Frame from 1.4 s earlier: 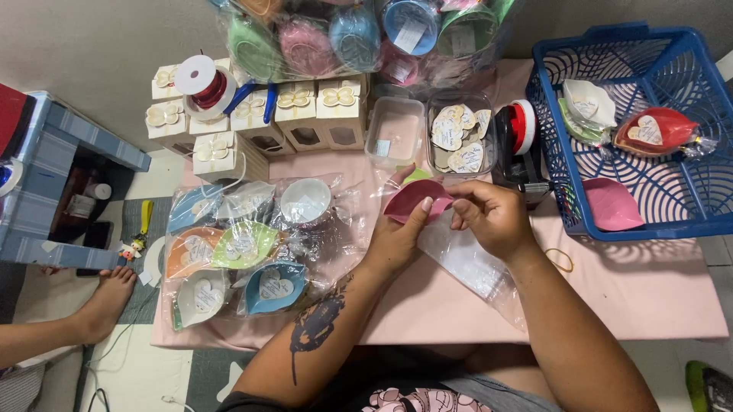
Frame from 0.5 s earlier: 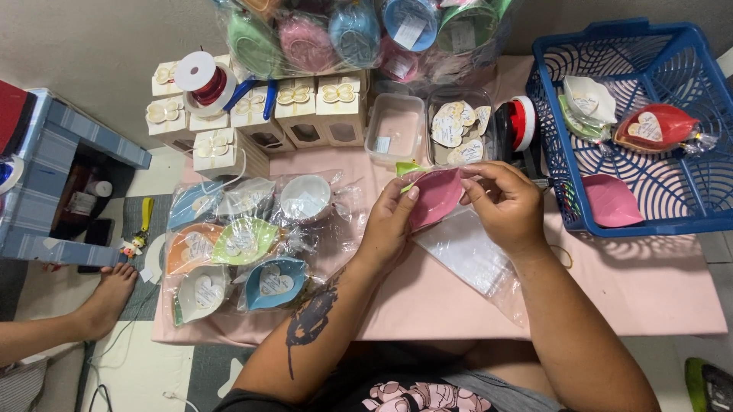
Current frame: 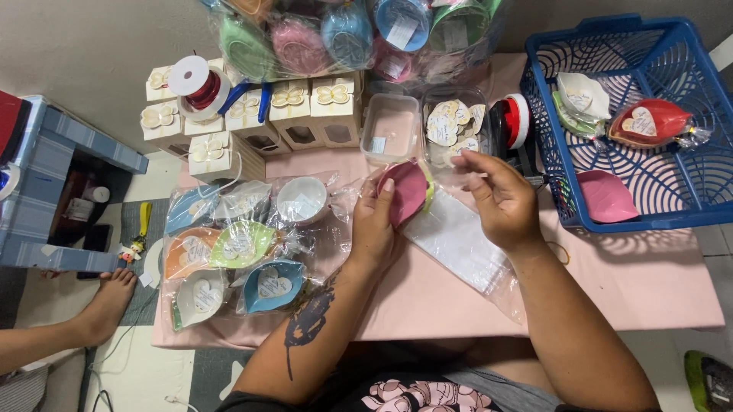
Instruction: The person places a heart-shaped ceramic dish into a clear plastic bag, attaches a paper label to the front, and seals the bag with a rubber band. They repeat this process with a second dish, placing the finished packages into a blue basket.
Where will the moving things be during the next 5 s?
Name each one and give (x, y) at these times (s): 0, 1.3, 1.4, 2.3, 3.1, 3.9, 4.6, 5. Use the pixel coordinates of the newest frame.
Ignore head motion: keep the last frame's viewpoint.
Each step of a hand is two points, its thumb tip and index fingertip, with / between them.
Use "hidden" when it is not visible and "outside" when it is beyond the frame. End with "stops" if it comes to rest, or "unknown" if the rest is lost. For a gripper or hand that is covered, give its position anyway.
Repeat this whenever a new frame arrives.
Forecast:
clear plastic bag: (416, 181) (411, 177) (413, 178) (413, 185) (416, 185) (420, 189) (408, 194) (413, 201)
heart-shaped paper label: (464, 149) (467, 124) (463, 141) (428, 180) (408, 190) (414, 209) (392, 212) (407, 218)
left hand: (393, 181)/(397, 171) (372, 180)/(380, 166) (377, 185)/(388, 167) (392, 183)/(398, 169) (397, 189)/(395, 173) (441, 220)/(401, 167) (407, 205)/(394, 170) (424, 215)/(406, 188)
right hand: (473, 173)/(463, 153) (473, 125)/(461, 105) (476, 146)/(489, 108) (429, 184)/(431, 164) (436, 179)/(440, 161) (434, 176)/(440, 181) (433, 185)/(425, 175) (429, 186)/(425, 184)

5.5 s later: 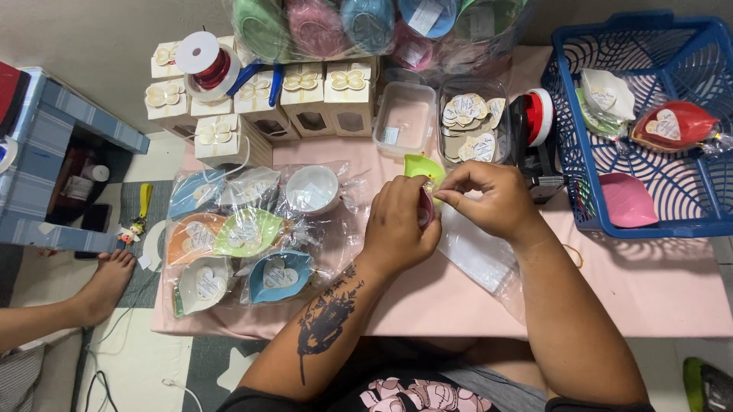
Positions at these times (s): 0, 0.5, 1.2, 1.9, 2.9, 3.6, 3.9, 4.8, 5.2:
clear plastic bag: (429, 197) (430, 203) (432, 203) (431, 206) (430, 206) (438, 203) (437, 201) (437, 201) (439, 209)
left hand: (433, 217)/(427, 183) (431, 217)/(426, 199) (429, 220)/(422, 203) (434, 221)/(424, 211) (435, 219)/(432, 207) (442, 212)/(436, 187) (444, 211)/(434, 186) (429, 201)/(439, 194) (452, 213)/(453, 184)
right hand: (432, 194)/(438, 185) (435, 199)/(435, 193) (446, 197)/(445, 193) (438, 203)/(435, 197) (435, 206)/(433, 203) (446, 192)/(440, 176) (444, 187)/(442, 188) (447, 185)/(443, 189) (449, 197)/(445, 202)

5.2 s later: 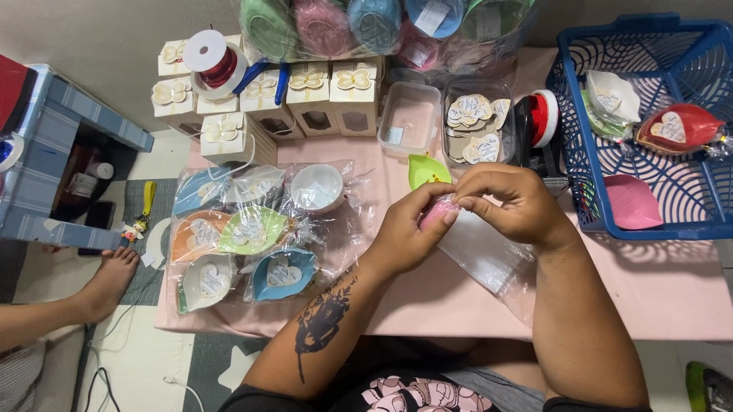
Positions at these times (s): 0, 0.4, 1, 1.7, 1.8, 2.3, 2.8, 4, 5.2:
pink leaf-shaped dish: (436, 213) (435, 209) (437, 197) (428, 198) (428, 211) (434, 237) (436, 237) (419, 219) (416, 213)
clear plastic bag: (443, 208) (441, 206) (442, 195) (436, 196) (434, 205) (435, 231) (437, 231) (417, 214) (416, 210)
heart-shaped paper label: hidden hidden hidden (418, 216) (417, 220) (429, 250) (430, 248) (414, 229) (415, 224)
left hand: (457, 212)/(457, 184) (455, 216)/(443, 187) (448, 202)/(439, 180) (441, 202)/(438, 199) (445, 208)/(433, 199) (451, 222)/(440, 210) (451, 212)/(451, 212) (412, 183)/(417, 192) (410, 180)/(414, 186)
right hand: (454, 197)/(450, 202) (454, 193)/(451, 196) (449, 184)/(447, 186) (453, 186)/(450, 185) (450, 193)/(448, 195) (440, 203)/(438, 204) (449, 195)/(440, 199) (443, 191)/(435, 178) (442, 200)/(433, 177)

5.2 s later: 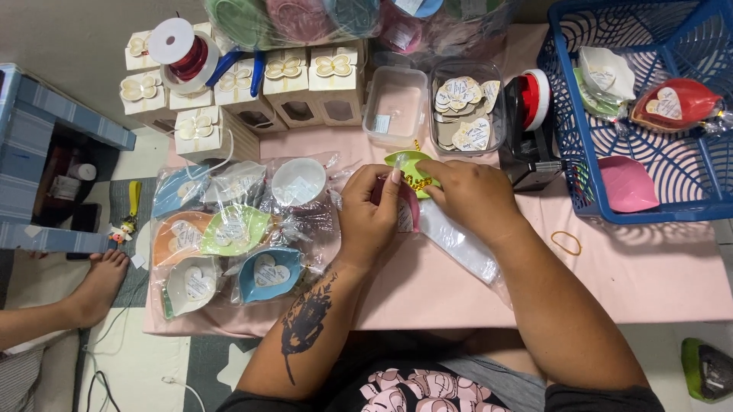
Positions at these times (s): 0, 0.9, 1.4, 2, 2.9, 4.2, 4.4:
pink leaf-shaped dish: (403, 206) (406, 209) (407, 210) (408, 211) (410, 211) (415, 220) (417, 225)
clear plastic bag: (403, 203) (406, 205) (407, 207) (408, 208) (410, 206) (417, 213) (419, 218)
heart-shaped paper label: (403, 217) (404, 220) (404, 221) (404, 221) (406, 222) (415, 231) (418, 235)
gold twist tie: hidden hidden hidden hidden (422, 170) (431, 189) (435, 198)
left hand: (395, 172)/(401, 177) (397, 173)/(402, 179) (396, 173)/(403, 180) (397, 173)/(402, 180) (405, 173)/(408, 177) (424, 192)/(426, 196) (429, 199)/(430, 203)
right hand: (431, 190)/(422, 167) (434, 175)/(437, 180) (428, 181)/(429, 175) (425, 181)/(429, 184) (428, 167)/(431, 166) (437, 188)/(434, 194) (442, 195)/(437, 201)

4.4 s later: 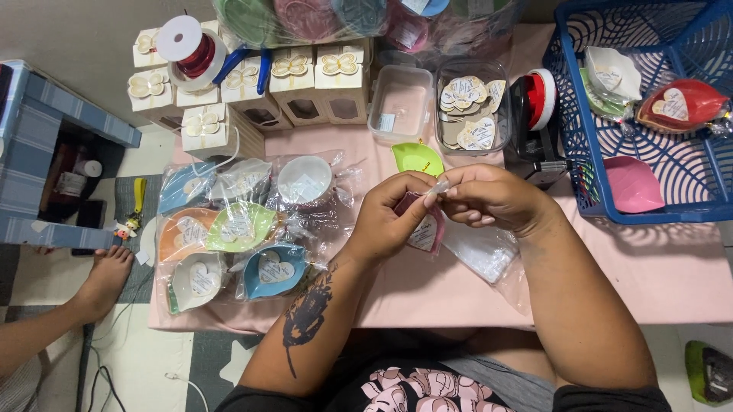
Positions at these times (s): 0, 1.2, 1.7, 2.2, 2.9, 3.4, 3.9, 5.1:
pink leaf-shaped dish: (421, 222) (419, 214) (416, 208) (415, 209) (417, 222) (416, 220) (416, 220) (411, 206)
clear plastic bag: (424, 215) (419, 208) (416, 203) (415, 204) (416, 215) (416, 214) (416, 214) (414, 201)
heart-shaped paper label: (423, 232) (416, 221) (414, 219) (413, 219) (417, 228) (414, 226) (414, 225) hidden
gold twist tie: (440, 196) (426, 182) (426, 181) (431, 173) (428, 184) stops
left hand: (434, 197)/(435, 201) (425, 174)/(425, 177) (422, 178)/(420, 174) (422, 179)/(422, 175) (424, 176)/(427, 181) (422, 176)/(422, 182) (425, 178)/(425, 183) (422, 189)/(424, 182)
right hand: (447, 193)/(442, 199) (430, 171)/(435, 179) (434, 172)/(434, 177) (441, 166)/(445, 167) (429, 175)/(435, 181) (427, 176)/(427, 176) (427, 174)/(425, 174) (437, 176)/(436, 173)

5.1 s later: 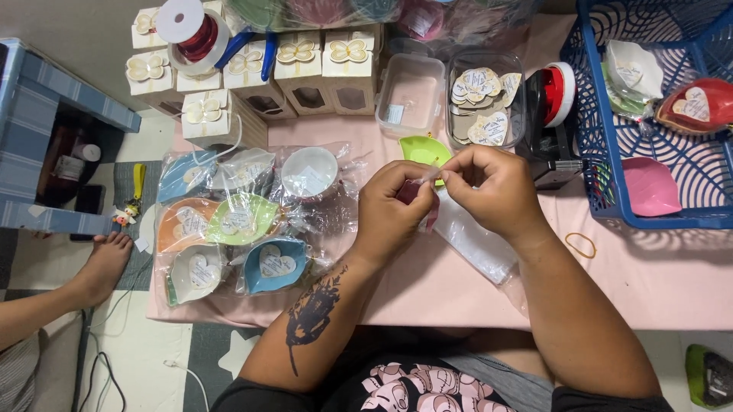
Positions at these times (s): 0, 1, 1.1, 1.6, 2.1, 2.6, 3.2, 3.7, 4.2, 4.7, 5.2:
pink leaf-shaped dish: (419, 203) (427, 214) (427, 214) (424, 210) (424, 212) (425, 213) (427, 212) (430, 212) (428, 215) (431, 214) (430, 208)
left hand: (431, 186)/(434, 178) (435, 177)/(435, 166) (437, 176)/(437, 166) (432, 177)/(431, 169) (435, 185)/(435, 180) (437, 185)/(435, 179) (437, 181)/(434, 177) (442, 183)/(439, 179) (439, 182)/(435, 184) (453, 191)/(449, 186) (445, 187)/(442, 175)

